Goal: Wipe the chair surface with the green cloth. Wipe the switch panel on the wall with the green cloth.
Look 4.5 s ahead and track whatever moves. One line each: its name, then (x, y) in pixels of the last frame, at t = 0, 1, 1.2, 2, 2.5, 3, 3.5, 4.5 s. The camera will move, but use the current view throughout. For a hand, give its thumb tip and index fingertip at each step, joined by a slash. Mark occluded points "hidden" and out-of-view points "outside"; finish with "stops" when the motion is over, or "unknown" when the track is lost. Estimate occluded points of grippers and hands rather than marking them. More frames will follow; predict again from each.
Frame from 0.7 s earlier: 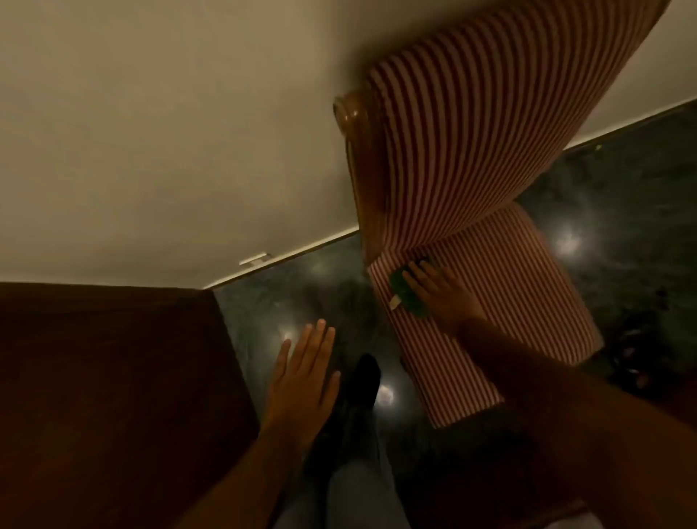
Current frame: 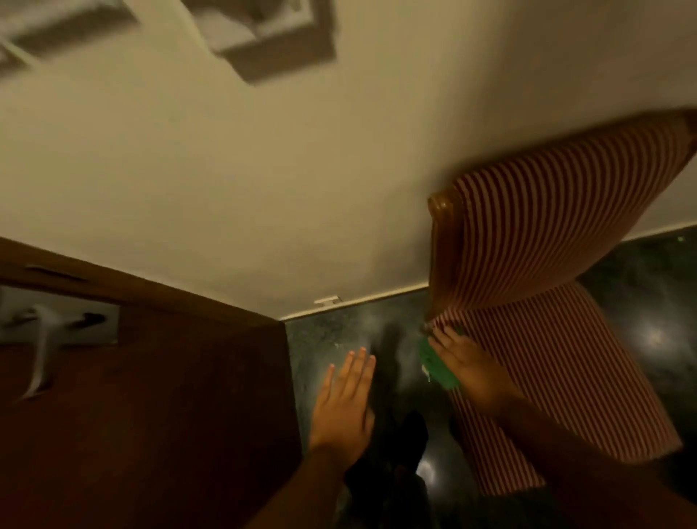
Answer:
green cloth: (442, 358) outside (54, 30) (102, 67) (103, 61) (62, 32) outside (133, 68)
right hand: (460, 365)/(433, 335) (43, 92)/outside (84, 91)/outside (93, 88)/outside (83, 76)/outside (48, 55)/outside (11, 74)/outside (119, 93)/outside

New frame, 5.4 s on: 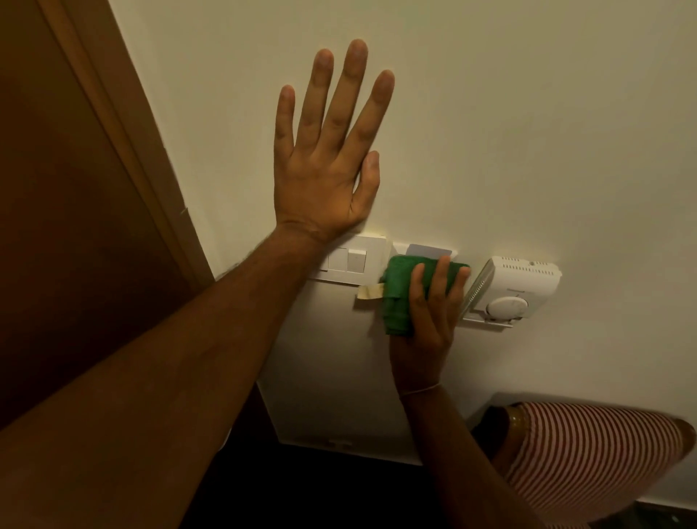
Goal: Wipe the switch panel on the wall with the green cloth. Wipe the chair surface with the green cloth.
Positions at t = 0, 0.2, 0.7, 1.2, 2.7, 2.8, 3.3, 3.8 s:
green cloth: (417, 290) (385, 287) (423, 300) (427, 315) (589, 307) (584, 368) outside outside
left hand: (367, 145)/(366, 70) (360, 142)/(355, 69) (364, 144)/(359, 70) (364, 145)/(362, 61) (474, 305)/(480, 236) (482, 364)/(487, 304) outside/(461, 516) outside
right hand: (396, 290)/(425, 266) (367, 294)/(396, 263) (400, 297)/(430, 274) (411, 316)/(434, 288) (564, 323)/(616, 267) (564, 386)/(596, 337) outside outside

